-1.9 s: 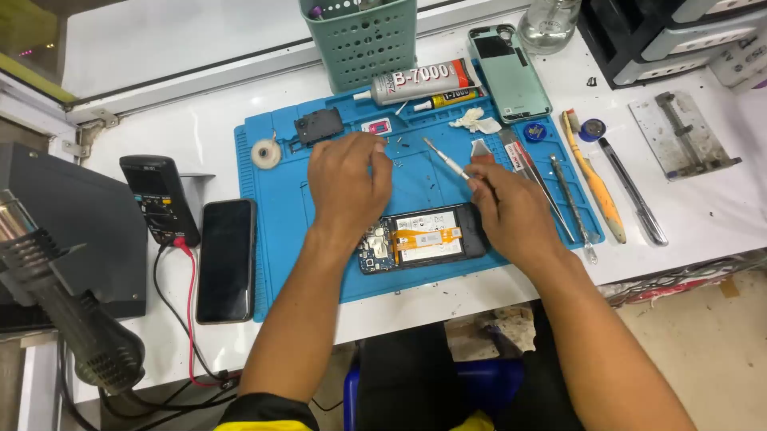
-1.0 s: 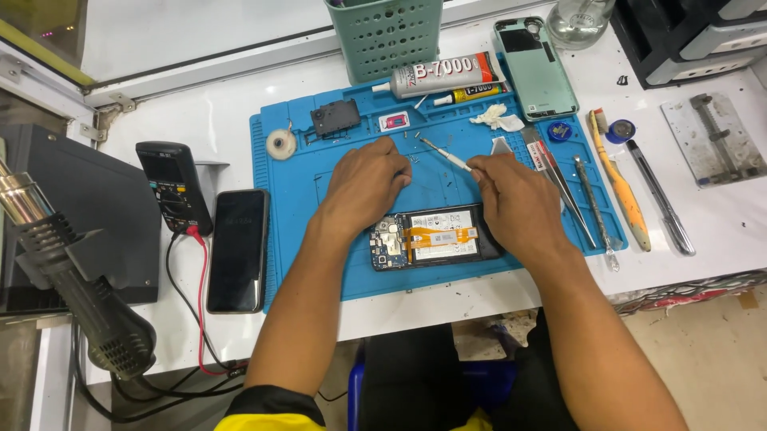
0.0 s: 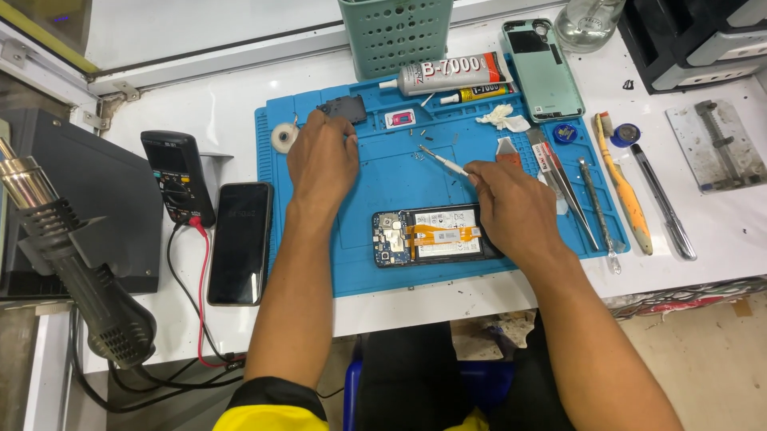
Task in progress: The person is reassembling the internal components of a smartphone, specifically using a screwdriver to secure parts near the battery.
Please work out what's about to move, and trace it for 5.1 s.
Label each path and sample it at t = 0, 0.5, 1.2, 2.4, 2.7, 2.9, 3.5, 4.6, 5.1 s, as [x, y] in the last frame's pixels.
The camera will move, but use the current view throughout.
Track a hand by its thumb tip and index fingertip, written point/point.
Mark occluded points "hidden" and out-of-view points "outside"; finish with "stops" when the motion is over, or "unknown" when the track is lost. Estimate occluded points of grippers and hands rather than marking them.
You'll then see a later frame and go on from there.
silver precision screwdriver with red cap: [461, 171] [458, 173] [473, 168] [482, 175] [498, 172] [519, 160] [528, 153] stops
tiny screw: hidden hidden hidden [437, 156] [446, 166] [462, 170] [465, 175] stops
left hand: [347, 140]/[351, 140] [364, 131]/[366, 125] [370, 131]/[373, 125] [429, 167]/[444, 148] [443, 165]/[454, 158] [458, 172]/[469, 165] [473, 185]/[477, 159] [466, 174]/[472, 172] [465, 175]/[468, 178]
right hand: [476, 181]/[470, 171] [471, 180]/[465, 171] [489, 173]/[481, 165] [505, 165]/[488, 164] [532, 148]/[503, 156] [529, 149]/[537, 139] [517, 156]/[585, 116] stops

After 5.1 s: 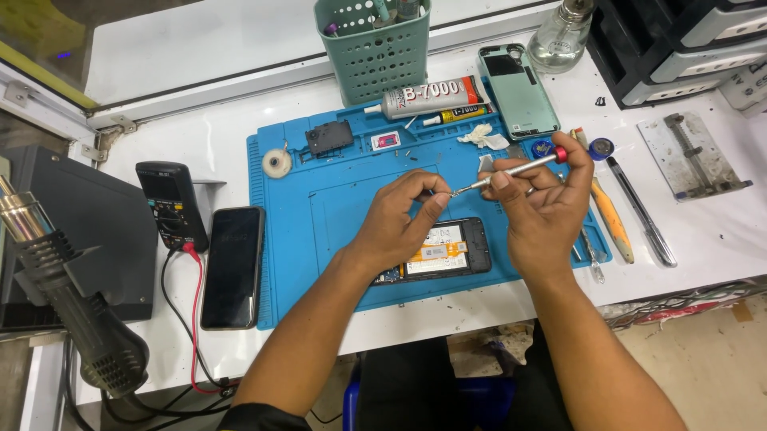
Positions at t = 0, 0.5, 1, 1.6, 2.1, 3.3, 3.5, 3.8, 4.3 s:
silver precision screwdriver with red cap: [512, 171] [510, 172] [518, 173] [513, 176] [521, 176] [504, 191] [501, 191] [497, 193] [481, 196]
tiny screw: [452, 195] [452, 195] [452, 191] [448, 195] [455, 200] [470, 218] [470, 219] hidden hidden
left hand: [447, 194]/[450, 198] [445, 191]/[448, 198] [432, 186]/[438, 204] [436, 186]/[439, 206] [447, 198]/[449, 207] [447, 284]/[454, 273] [448, 284]/[459, 270] [440, 279]/[469, 256] [450, 282]/[464, 260]
right hand: [498, 176]/[556, 135] [497, 176]/[555, 136] [508, 175]/[572, 137] [500, 180]/[568, 140] [504, 183]/[566, 139] [492, 203]/[514, 155] [490, 204]/[510, 157] [487, 207]/[503, 158] [476, 206]/[481, 167]

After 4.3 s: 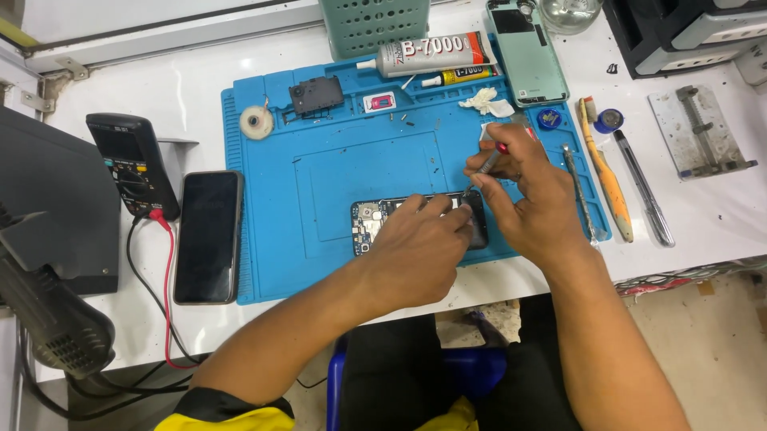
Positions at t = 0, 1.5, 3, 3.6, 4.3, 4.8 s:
right hand: [479, 177]/[490, 134] [464, 163]/[472, 142] [481, 165]/[478, 134] [482, 164]/[481, 129] [485, 167]/[474, 131] [475, 165]/[478, 130]

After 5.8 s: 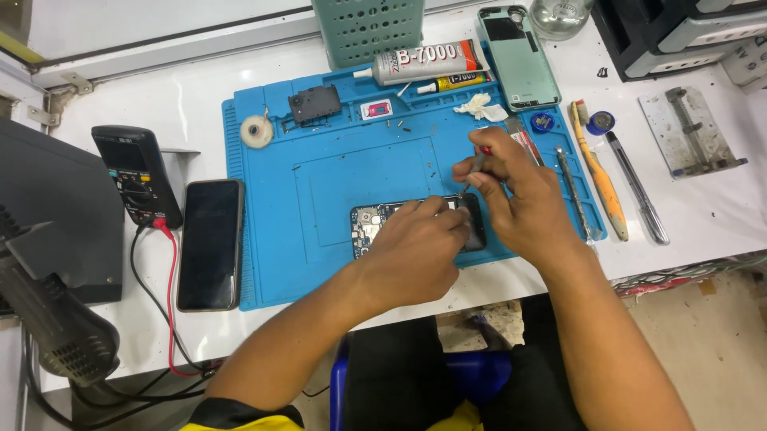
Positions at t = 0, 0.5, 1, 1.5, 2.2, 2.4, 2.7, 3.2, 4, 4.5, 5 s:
silver precision screwdriver with red cap: [476, 169] [483, 168] [489, 165] [482, 168] [488, 163] [487, 164] [486, 164] [485, 163] [481, 167] [507, 162] [537, 157]
left hand: [438, 258]/[459, 237] [439, 210]/[444, 217] [446, 199]/[451, 188] [460, 206]/[457, 195] [458, 198]/[456, 194] [457, 196]/[457, 193] [460, 198]/[459, 194] [457, 197]/[457, 195] [444, 177]/[450, 180] [444, 174]/[447, 168] [451, 171]/[464, 172]
right hand: [475, 175]/[471, 137] [478, 181]/[482, 139] [478, 176]/[491, 135] [473, 174]/[483, 134] [476, 170]/[497, 119] [476, 170]/[498, 118] [474, 170]/[497, 117] [471, 169]/[491, 121] [470, 178]/[484, 134] [487, 170]/[530, 119] [510, 158]/[592, 114]

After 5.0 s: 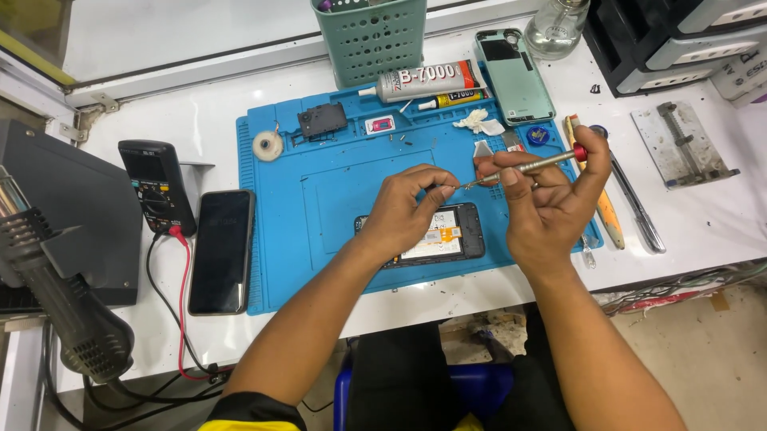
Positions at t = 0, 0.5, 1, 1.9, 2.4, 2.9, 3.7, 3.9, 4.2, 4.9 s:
silver precision screwdriver with red cap: [529, 166] [518, 169] [509, 172] [520, 176] [515, 192] [504, 197] [491, 198] [487, 203] [488, 193] [486, 202]
tiny screw: [463, 187] [458, 192] [456, 193] [466, 208] [482, 231] [480, 232] hidden hidden hidden hidden
left hand: [450, 181]/[462, 182] [451, 187]/[461, 189] [453, 195]/[458, 194] [455, 206]/[473, 194] [467, 230]/[469, 219] stops
right hand: [504, 168]/[577, 126] [496, 175]/[559, 132] [490, 177]/[536, 141] [501, 177]/[546, 136] [500, 201]/[522, 154] [489, 207]/[503, 162] [484, 210]/[480, 168] [480, 211]/[477, 178] [468, 201]/[476, 177] [484, 206]/[473, 173]

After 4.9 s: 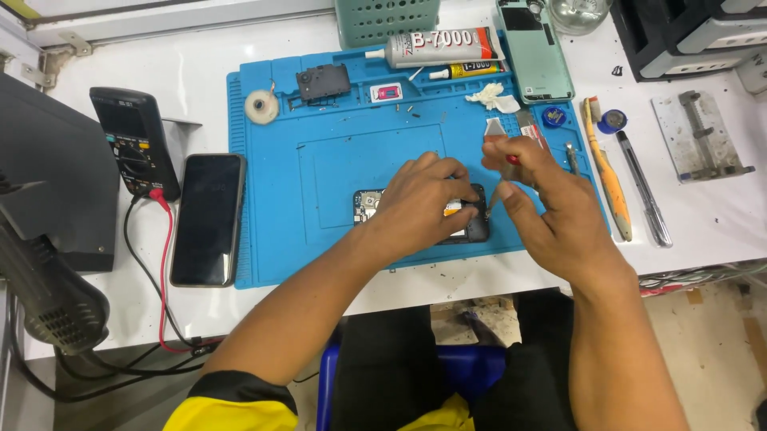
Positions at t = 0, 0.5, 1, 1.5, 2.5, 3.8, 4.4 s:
left hand: [474, 215]/[473, 204] [475, 214]/[477, 199] [471, 213]/[477, 202] [473, 215]/[474, 194] [474, 212]/[478, 171] stops
right hand: [501, 186]/[493, 150] [495, 197]/[487, 166] [484, 203]/[497, 173] [489, 196]/[490, 161] [482, 200]/[488, 153] [489, 191]/[493, 154] [496, 191]/[505, 152]

